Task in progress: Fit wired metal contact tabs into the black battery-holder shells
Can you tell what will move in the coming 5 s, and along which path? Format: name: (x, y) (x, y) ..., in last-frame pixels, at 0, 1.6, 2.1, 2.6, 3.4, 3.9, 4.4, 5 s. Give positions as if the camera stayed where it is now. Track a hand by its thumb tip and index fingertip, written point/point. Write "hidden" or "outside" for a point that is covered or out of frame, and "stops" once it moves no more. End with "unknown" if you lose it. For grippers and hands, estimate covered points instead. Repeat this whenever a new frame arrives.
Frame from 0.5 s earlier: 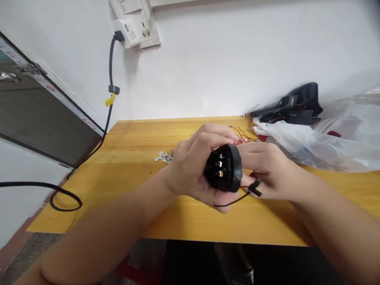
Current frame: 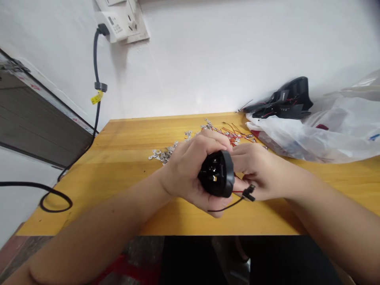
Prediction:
black battery-holder shell: (217, 173) (221, 150) hidden hidden hidden hidden hidden hidden
black battery-holder shell: hidden hidden hidden hidden (242, 170) (236, 171) (217, 159) (208, 147)
metal contact tab with red wire: hidden hidden hidden hidden hidden hidden (242, 145) (249, 110)
left hand: (238, 206)/(233, 159) (238, 168)/(223, 135) (204, 141)/(210, 130) (193, 129)/(201, 128) (216, 132)/(230, 151) (223, 136)/(238, 165) (209, 151)/(230, 148) (201, 131)/(224, 139)
right hand: (229, 176)/(250, 185) (236, 156)/(239, 172) unknown

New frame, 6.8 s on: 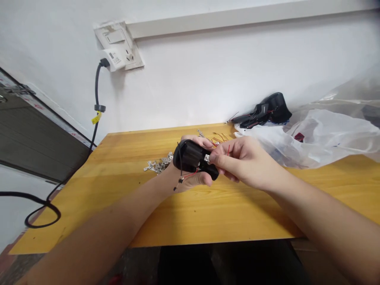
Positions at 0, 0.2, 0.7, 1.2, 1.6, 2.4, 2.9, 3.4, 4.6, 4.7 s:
black battery-holder shell: (193, 159) (195, 159) (202, 164) (204, 165) (208, 166) (213, 168) (219, 181) (211, 185) (194, 169) (186, 149)
right hand: (210, 161)/(222, 172) (207, 163)/(219, 174) (205, 169)/(217, 172) (213, 166)/(214, 172) (217, 168)/(225, 173) (214, 177)/(226, 174) (210, 172)/(211, 159) (209, 181)/(199, 161) (215, 158)/(205, 141) (220, 138)/(214, 132)

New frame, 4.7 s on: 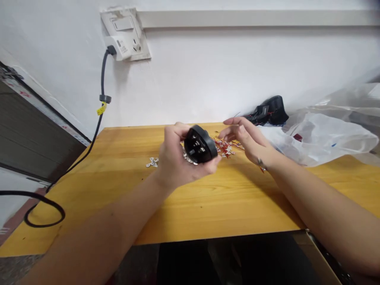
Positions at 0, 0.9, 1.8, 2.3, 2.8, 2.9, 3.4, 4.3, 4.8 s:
black battery-holder shell: (200, 145) (188, 152) (210, 165) (206, 164) (210, 170) (210, 171) (221, 177) (241, 175) hidden
small metal contact tab: hidden hidden hidden (223, 149) (211, 145) (210, 145) (218, 145) hidden hidden
left hand: (223, 166)/(197, 140) (192, 127)/(189, 135) (224, 158)/(215, 148) (220, 157)/(212, 151) (221, 161)/(217, 152) (221, 163)/(217, 155) (219, 146)/(214, 162) (209, 152)/(222, 147) (209, 155)/(218, 151)
right hand: (230, 136)/(222, 130) (206, 158)/(208, 158) (231, 135)/(232, 135) (226, 151)/(222, 147) (216, 146)/(212, 147) (216, 147)/(210, 148) (222, 151)/(216, 150) (258, 155)/(259, 157) unknown

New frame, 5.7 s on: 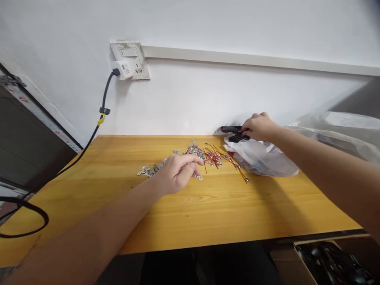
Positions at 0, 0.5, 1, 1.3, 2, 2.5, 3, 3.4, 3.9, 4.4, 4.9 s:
black battery-holder shell: (236, 129) (209, 146) (182, 160) (188, 167) (200, 186) (199, 189) (194, 191) (200, 182) (191, 168) (189, 166) (192, 168)
left hand: (193, 164)/(203, 167) (191, 144)/(200, 148) (181, 138)/(185, 142) (190, 147)/(191, 140) (204, 173)/(208, 166) (205, 160)/(211, 167) (201, 167)/(210, 169) (200, 157)/(207, 157) (197, 165)/(198, 156) (189, 154)/(203, 154) (205, 161)/(202, 159)
right hand: (246, 132)/(244, 134) (221, 147)/(222, 153) (200, 177)/(199, 178) (203, 166)/(201, 171) (204, 162)/(200, 163) (207, 165)/(202, 165) (206, 169)/(210, 172) (206, 157)/(208, 157) (210, 162)/(211, 162) (213, 157)/(213, 161) (205, 153)/(207, 155)

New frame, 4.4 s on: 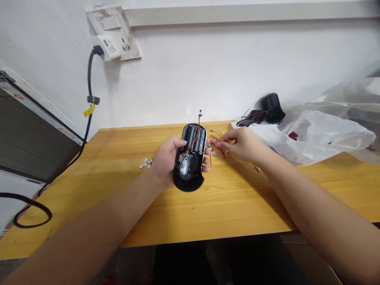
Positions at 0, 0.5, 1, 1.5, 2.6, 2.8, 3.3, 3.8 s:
black battery-holder shell: (191, 157) (194, 158) (191, 154) (190, 149) (201, 155) (206, 157) (206, 163) (210, 171)
metal contact tab with red wire: (216, 143) (207, 144) (207, 145) (202, 157) (211, 153) hidden hidden hidden
left hand: (189, 143)/(207, 142) (209, 150)/(206, 148) (209, 151)/(204, 148) (196, 135)/(205, 140) (224, 186)/(210, 143) (224, 188)/(213, 143) (223, 200)/(220, 151) (221, 207)/(220, 153)
right hand: (218, 145)/(219, 149) (208, 140)/(211, 143) (208, 149)/(211, 147) (208, 159)/(216, 169) (207, 159)/(216, 169) (207, 164)/(216, 170) (210, 174)/(232, 175) (212, 167)/(220, 175)

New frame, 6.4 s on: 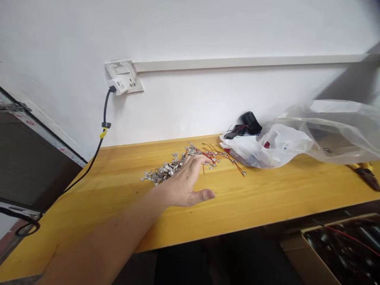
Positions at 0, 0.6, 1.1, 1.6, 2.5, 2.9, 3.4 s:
black battery-holder shell: (236, 131) (236, 131) (233, 129) (241, 116) (190, 170) (166, 152) (168, 153)
left hand: (217, 200)/(212, 163) (212, 186)/(210, 163) (212, 184)/(210, 165) (208, 174)/(206, 159) (190, 160)/(190, 156) (163, 142)/(167, 141) (161, 143)/(165, 142)

